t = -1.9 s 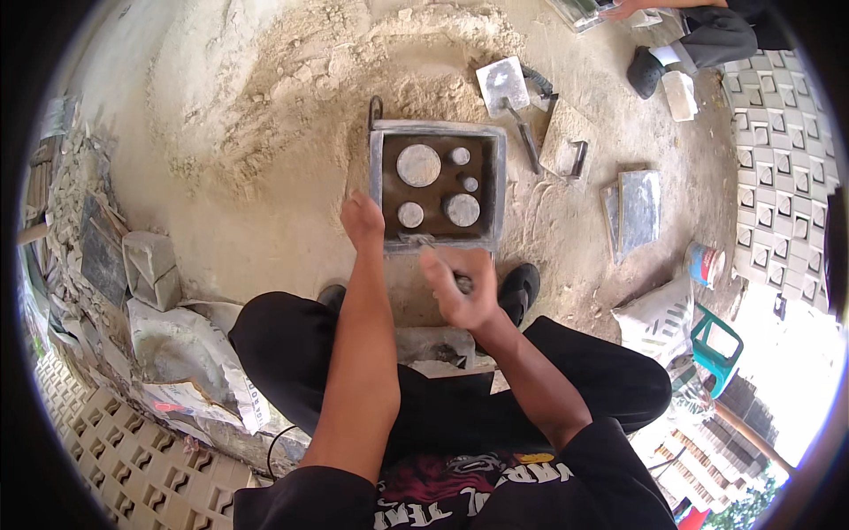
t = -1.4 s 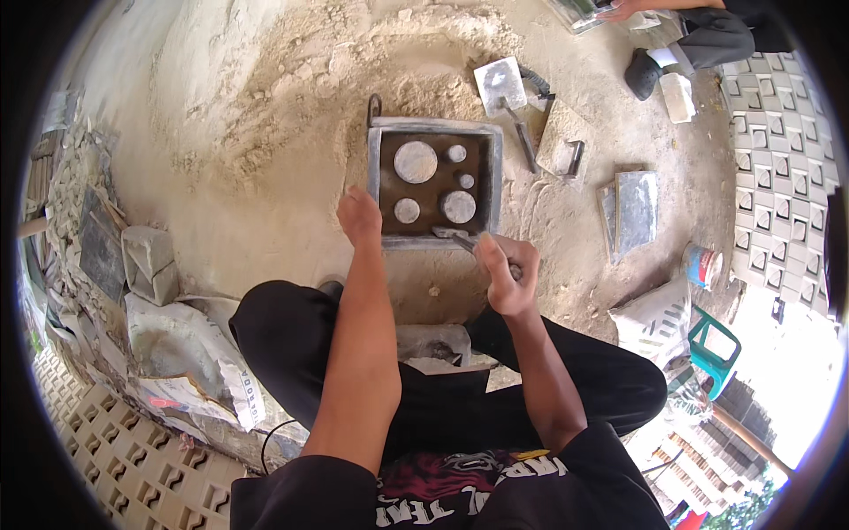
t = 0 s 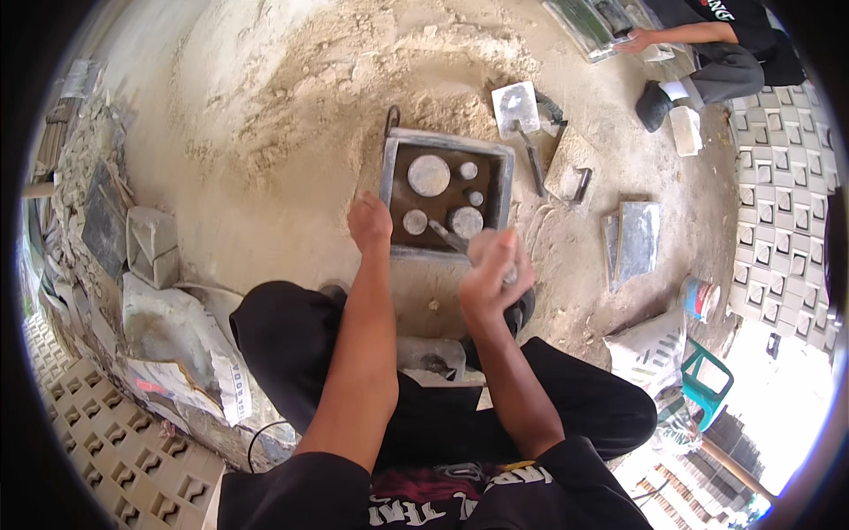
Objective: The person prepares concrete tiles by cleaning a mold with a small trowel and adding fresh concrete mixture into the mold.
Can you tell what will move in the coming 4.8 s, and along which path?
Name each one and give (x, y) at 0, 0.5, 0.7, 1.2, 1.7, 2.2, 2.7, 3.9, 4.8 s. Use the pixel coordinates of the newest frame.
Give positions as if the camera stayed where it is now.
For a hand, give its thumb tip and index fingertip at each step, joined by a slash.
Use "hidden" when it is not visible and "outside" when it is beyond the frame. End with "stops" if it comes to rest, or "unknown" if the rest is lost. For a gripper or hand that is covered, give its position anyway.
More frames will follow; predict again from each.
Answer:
metal hand tamper: (471, 250) (456, 232) (452, 225) (457, 210) (485, 194) (471, 206) (461, 211) (447, 262) (474, 251)
right hand: (508, 232)/(485, 263) (476, 208)/(464, 242) (472, 197)/(462, 233) (459, 188)/(468, 218) (491, 165)/(496, 199) (458, 193)/(473, 217) (448, 195)/(464, 222) (445, 265)/(451, 274) (492, 230)/(478, 259)

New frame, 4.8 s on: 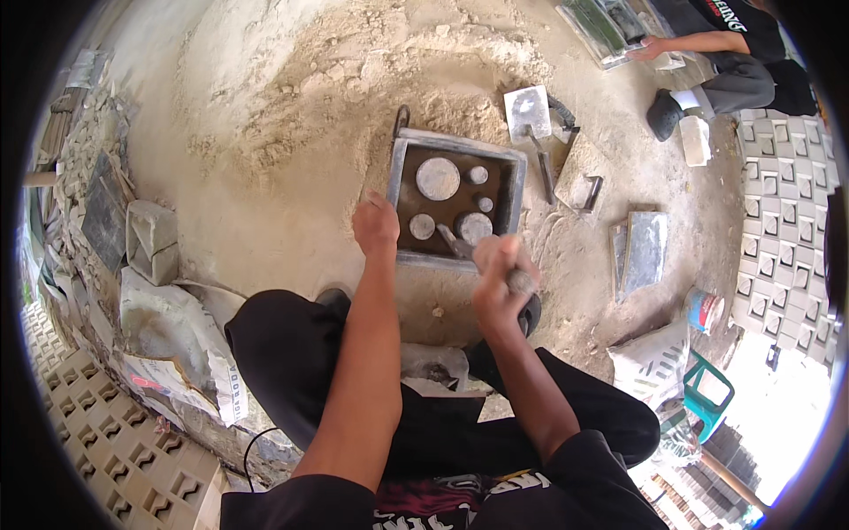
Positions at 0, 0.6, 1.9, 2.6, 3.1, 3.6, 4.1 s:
metal hand tamper: (484, 260) (465, 223) (512, 224) (588, 212) (611, 248) (540, 228) (528, 228)
left hand: (370, 190)/(373, 208) (371, 191)/(374, 211) (369, 197)/(372, 215) (412, 187)/(404, 170) (481, 200)/(484, 188) (486, 199)/(482, 194) (490, 200)/(493, 184)
right hand: (504, 238)/(488, 267) (468, 194)/(470, 224) (510, 216)/(515, 230) (615, 176)/(605, 188) (641, 216)/(626, 249) (547, 219)/(547, 241) (530, 225)/(533, 244)

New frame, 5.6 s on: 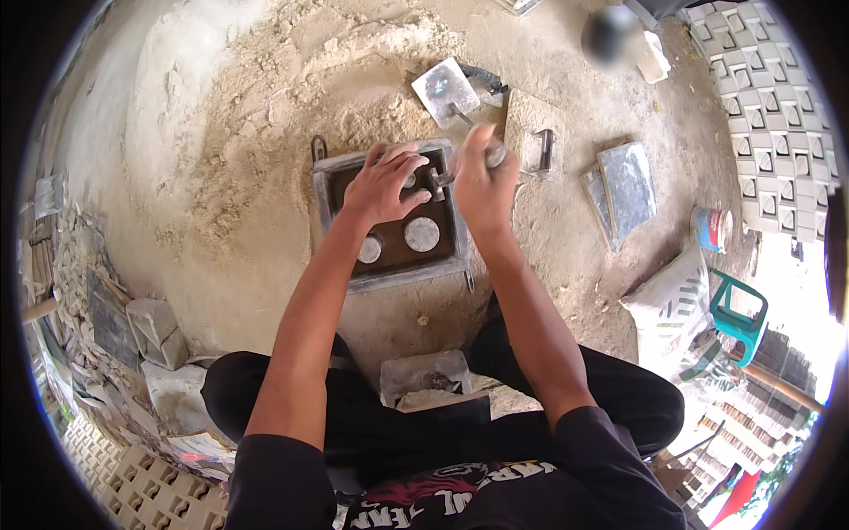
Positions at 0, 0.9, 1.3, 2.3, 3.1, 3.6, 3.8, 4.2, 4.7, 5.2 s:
metal hand tamper: (464, 170) (483, 209) (480, 227) (447, 151) (424, 171) (441, 167) (451, 165) (451, 162) (471, 150) (446, 155)
left hand: (427, 194)/(424, 158) (425, 190)/(420, 163) (428, 194)/(423, 166) (427, 197)/(423, 154) (426, 200)/(421, 149) (427, 203)/(423, 152) (429, 198)/(424, 148) (429, 201)/(425, 152) (402, 189)/(394, 168) (403, 187)/(400, 169)
right hand: (478, 127)/(464, 165) (492, 172)/(477, 207) (494, 186)/(477, 225) (462, 105)/(449, 139) (421, 130)/(419, 162) (459, 120)/(453, 161) (470, 115)/(459, 151) (458, 114)/(456, 157) (488, 94)/(479, 146) (447, 113)/(446, 156)

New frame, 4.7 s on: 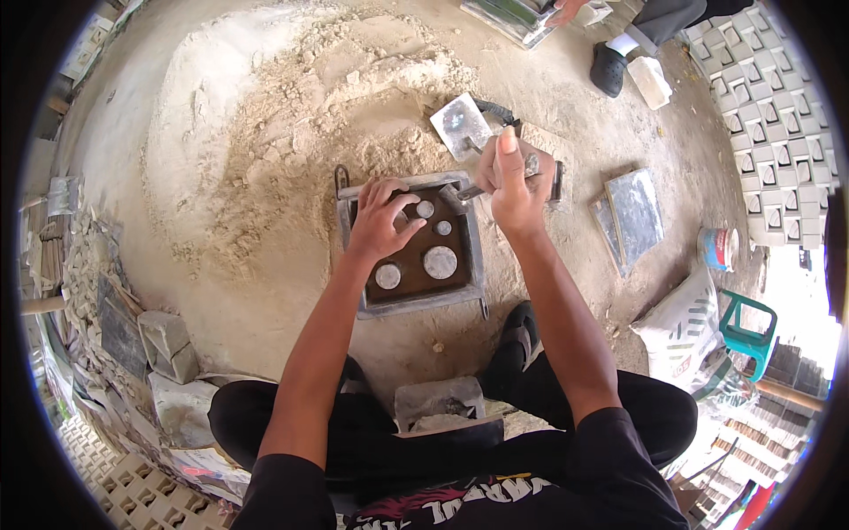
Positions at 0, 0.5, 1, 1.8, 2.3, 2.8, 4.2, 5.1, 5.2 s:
metal hand tamper: (490, 183) (466, 187) (480, 191) (440, 245) (425, 234) (484, 140) (453, 187) (449, 171) (457, 174)
left hand: (421, 221)/(413, 200) (422, 219)/(419, 201) (425, 217)/(423, 203) (354, 206)/(333, 191) (355, 208)/(334, 195) (382, 217)/(367, 190) (346, 234)/(352, 237) (344, 235)/(347, 248) (344, 234)/(350, 249)
right hand: (504, 131)/(497, 179) (467, 148)/(466, 189) (508, 135)/(502, 188) (479, 180)/(480, 244) (430, 190)/(434, 232) (467, 29)/(465, 76) (466, 132)/(467, 175) (434, 134)/(444, 168) (447, 136)/(454, 171)

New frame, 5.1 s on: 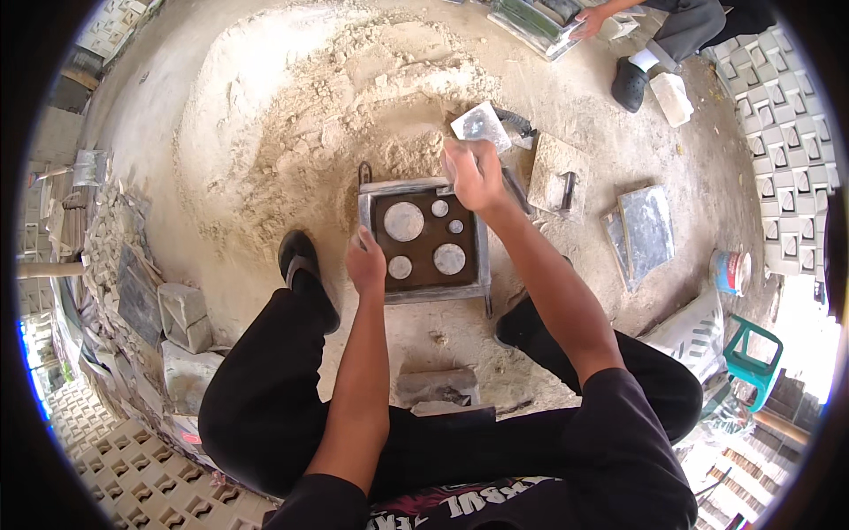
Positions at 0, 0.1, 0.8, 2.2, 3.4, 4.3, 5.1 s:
metal hand tamper: (460, 176) (468, 179) (457, 174) (386, 178) (399, 180) (431, 170) (473, 186)
right hand: (449, 142)/(457, 173) (460, 144)/(465, 176) (453, 132)/(458, 164) (375, 149)/(385, 175) (385, 148)/(394, 176) (427, 129)/(433, 162) (481, 161)/(482, 188)

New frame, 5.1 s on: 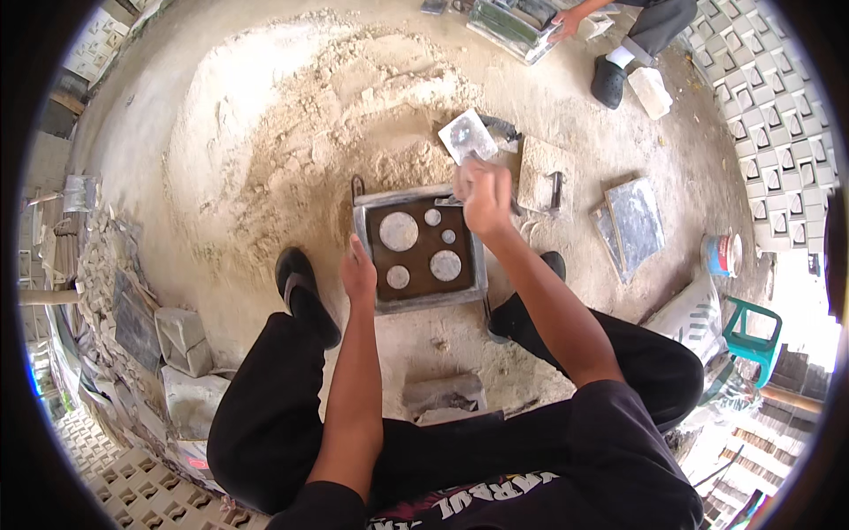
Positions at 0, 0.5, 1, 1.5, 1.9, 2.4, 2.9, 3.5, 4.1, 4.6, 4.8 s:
metal hand tamper: (464, 189) (450, 183) (405, 179) (372, 188) (360, 188) (357, 193) (353, 211) (351, 221) (360, 254) (363, 301) (378, 301)
left hand: (358, 237)/(361, 255) (357, 235)/(363, 255) (358, 238)/(367, 257) (360, 237)/(370, 260) (359, 236)/(370, 258) (360, 236)/(371, 259) (357, 235)/(369, 261) (356, 241)/(369, 262) (347, 250)/(365, 262) (340, 271)/(362, 272) (345, 269)/(373, 265)
right hand: (470, 165)/(472, 191) (454, 154)/(459, 182) (401, 130)/(411, 158) (365, 140)/(371, 171) (353, 155)/(357, 183) (351, 161)/(360, 193) (341, 182)/(371, 202) (332, 196)/(357, 218) (346, 232)/(370, 253) (348, 273)/(363, 296) (365, 278)/(380, 297)

